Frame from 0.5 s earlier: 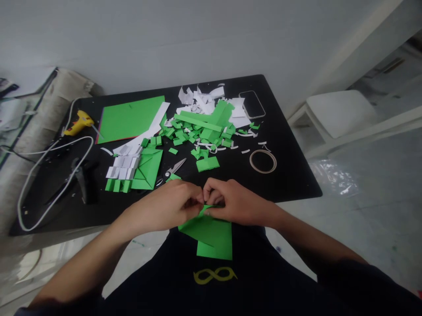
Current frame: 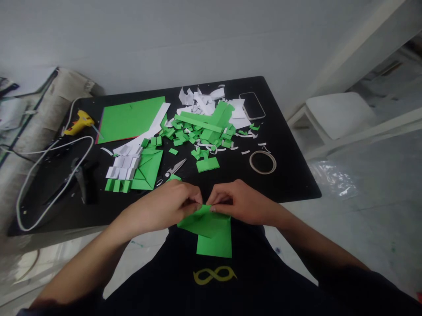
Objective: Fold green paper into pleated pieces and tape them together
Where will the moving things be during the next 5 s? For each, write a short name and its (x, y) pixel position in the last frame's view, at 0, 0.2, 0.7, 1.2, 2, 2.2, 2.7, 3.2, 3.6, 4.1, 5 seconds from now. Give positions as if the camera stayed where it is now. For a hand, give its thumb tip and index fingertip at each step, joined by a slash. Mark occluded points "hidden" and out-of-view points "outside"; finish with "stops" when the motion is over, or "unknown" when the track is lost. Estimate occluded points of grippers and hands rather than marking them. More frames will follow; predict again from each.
green folded paper piece with flaps: (209, 228) (208, 228) (207, 226) (207, 226) (207, 201) (210, 199) (213, 197) (203, 210) (207, 212) (208, 214) (216, 225)
left hand: (197, 204)/(198, 210) (196, 203)/(198, 210) (196, 202)/(198, 208) (200, 202)/(199, 206) (200, 201)/(208, 191) (199, 203)/(211, 190) (215, 218)/(219, 188) (200, 187)/(200, 190) (203, 196)/(207, 191) (203, 195)/(205, 196) (200, 204)/(198, 210)
right hand: (210, 212)/(209, 210) (209, 211)/(209, 211) (210, 207)/(210, 207) (203, 209)/(202, 206) (212, 192)/(206, 189) (213, 190)/(208, 186) (217, 184)/(212, 175) (213, 191)/(210, 188) (210, 192)/(212, 184) (210, 193)/(211, 189) (205, 206)/(205, 195)

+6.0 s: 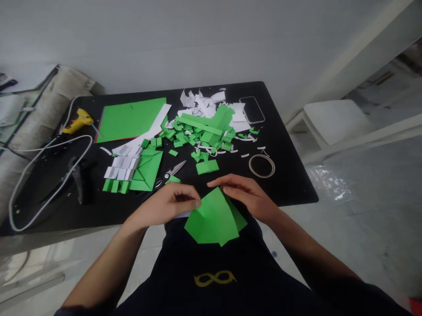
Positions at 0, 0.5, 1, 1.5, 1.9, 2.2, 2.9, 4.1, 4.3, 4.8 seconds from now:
green folded paper piece with flaps: (214, 218) (211, 191) (212, 193) (210, 194) (209, 191) (209, 192) (207, 198) (209, 212) (209, 214) (210, 219)
left hand: (202, 203)/(198, 211) (196, 188)/(193, 194) (196, 190)/(193, 191) (195, 190)/(193, 190) (194, 189)/(192, 189) (197, 192)/(197, 181) (199, 191)/(201, 183) (200, 194)/(204, 195) (201, 195)/(206, 198) (202, 198)/(206, 200)
right hand: (222, 188)/(209, 186) (216, 211)/(216, 186) (220, 215)/(213, 191) (220, 210)/(213, 193) (220, 196)/(220, 198) (221, 193)/(220, 196) (219, 191)/(215, 196) (214, 183)/(207, 182) (213, 188)/(207, 186) (213, 191)/(211, 187)

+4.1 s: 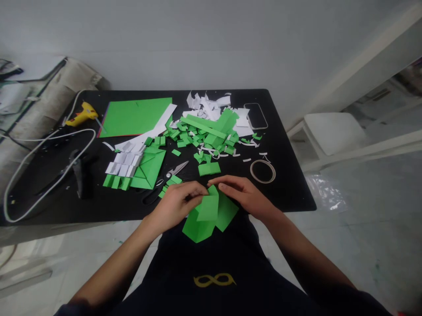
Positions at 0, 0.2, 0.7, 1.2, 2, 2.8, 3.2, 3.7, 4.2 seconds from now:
green folded paper piece with flaps: (209, 213) (210, 216) (210, 220) (210, 224) (211, 222) (213, 221) stops
left hand: (201, 195)/(205, 197) (202, 197)/(208, 199) (203, 199)/(207, 202) (207, 203)/(207, 207) (199, 198)/(209, 201) (203, 197)/(215, 195) (202, 198)/(214, 197) (199, 197)/(214, 196) (201, 196)/(208, 193)

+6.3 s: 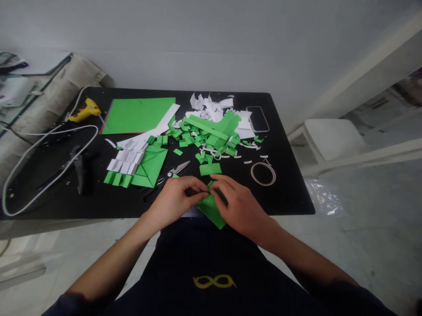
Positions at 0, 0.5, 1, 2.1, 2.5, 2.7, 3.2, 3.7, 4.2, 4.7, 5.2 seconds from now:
green folded paper piece with flaps: (211, 207) (212, 211) (213, 211) (215, 210) (216, 209) (216, 210) (215, 211) (215, 217) (211, 222) (205, 231) (206, 234)
left hand: (206, 194)/(207, 193) (207, 193)/(207, 194) (208, 190)/(210, 191) (207, 190)/(212, 188) (208, 195)/(205, 198) (207, 193)/(205, 198) (208, 194)/(206, 198) (205, 199)/(204, 203) (207, 201)/(205, 205) (209, 207)/(209, 212) (212, 212)/(210, 216)
right hand: (214, 190)/(208, 193) (214, 191)/(208, 190) (217, 188)/(209, 189) (218, 187)/(211, 186) (218, 187)/(211, 186) (218, 187)/(211, 185) (217, 188)/(209, 188) (218, 196)/(207, 194) (215, 207)/(207, 196) (222, 224)/(215, 220) (220, 231)/(221, 225)

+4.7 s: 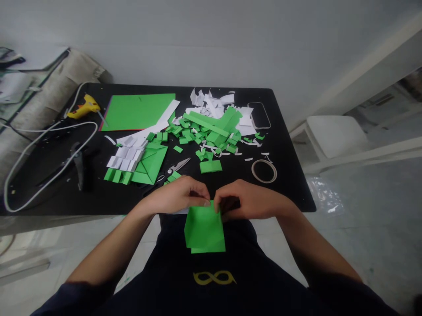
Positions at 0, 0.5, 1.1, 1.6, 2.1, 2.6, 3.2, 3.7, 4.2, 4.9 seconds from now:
green folded paper piece with flaps: (205, 227) (206, 230) (210, 221) (211, 218) (209, 205) (205, 198) (212, 186) (210, 187) (210, 187) (214, 189)
left hand: (209, 204)/(209, 209) (212, 209)/(210, 212) (191, 225)/(206, 201) (204, 207)/(196, 205) (202, 199)/(197, 186) (202, 199)/(201, 194) (200, 186)/(200, 185) (203, 185)/(195, 194) (201, 184)/(197, 194) (195, 190)/(203, 193)
right hand: (222, 220)/(215, 217) (220, 227)/(221, 222) (223, 217)/(225, 212) (219, 212)/(223, 199) (217, 202)/(222, 189) (235, 172)/(226, 176) (215, 188)/(214, 189) (213, 188)/(215, 191) (213, 187)/(217, 192) (230, 175)/(216, 178)

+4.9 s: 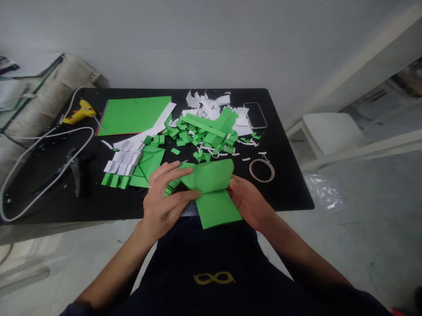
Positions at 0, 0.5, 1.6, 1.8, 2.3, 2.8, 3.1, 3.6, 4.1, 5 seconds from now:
green folded paper piece with flaps: (212, 190) (212, 192) (212, 188) (210, 190) (211, 196) (208, 190) (207, 188) (207, 188) (203, 187) (221, 181)
left hand: (193, 192)/(201, 195) (205, 193)/(197, 183) (196, 181)/(193, 193) (201, 185)/(194, 191) (190, 188)/(197, 198) (184, 182)/(191, 180) (200, 188)/(193, 195) (197, 187)/(192, 193) (193, 184)/(188, 191) (188, 189)/(186, 195)
right hand: (227, 176)/(214, 179) (209, 189)/(214, 179) (213, 185)/(214, 178) (211, 187)/(213, 180) (225, 190)/(221, 181) (215, 189)/(218, 188) (212, 189)/(215, 189) (215, 190)/(218, 192) (228, 190)/(227, 188) (217, 186)/(217, 181)

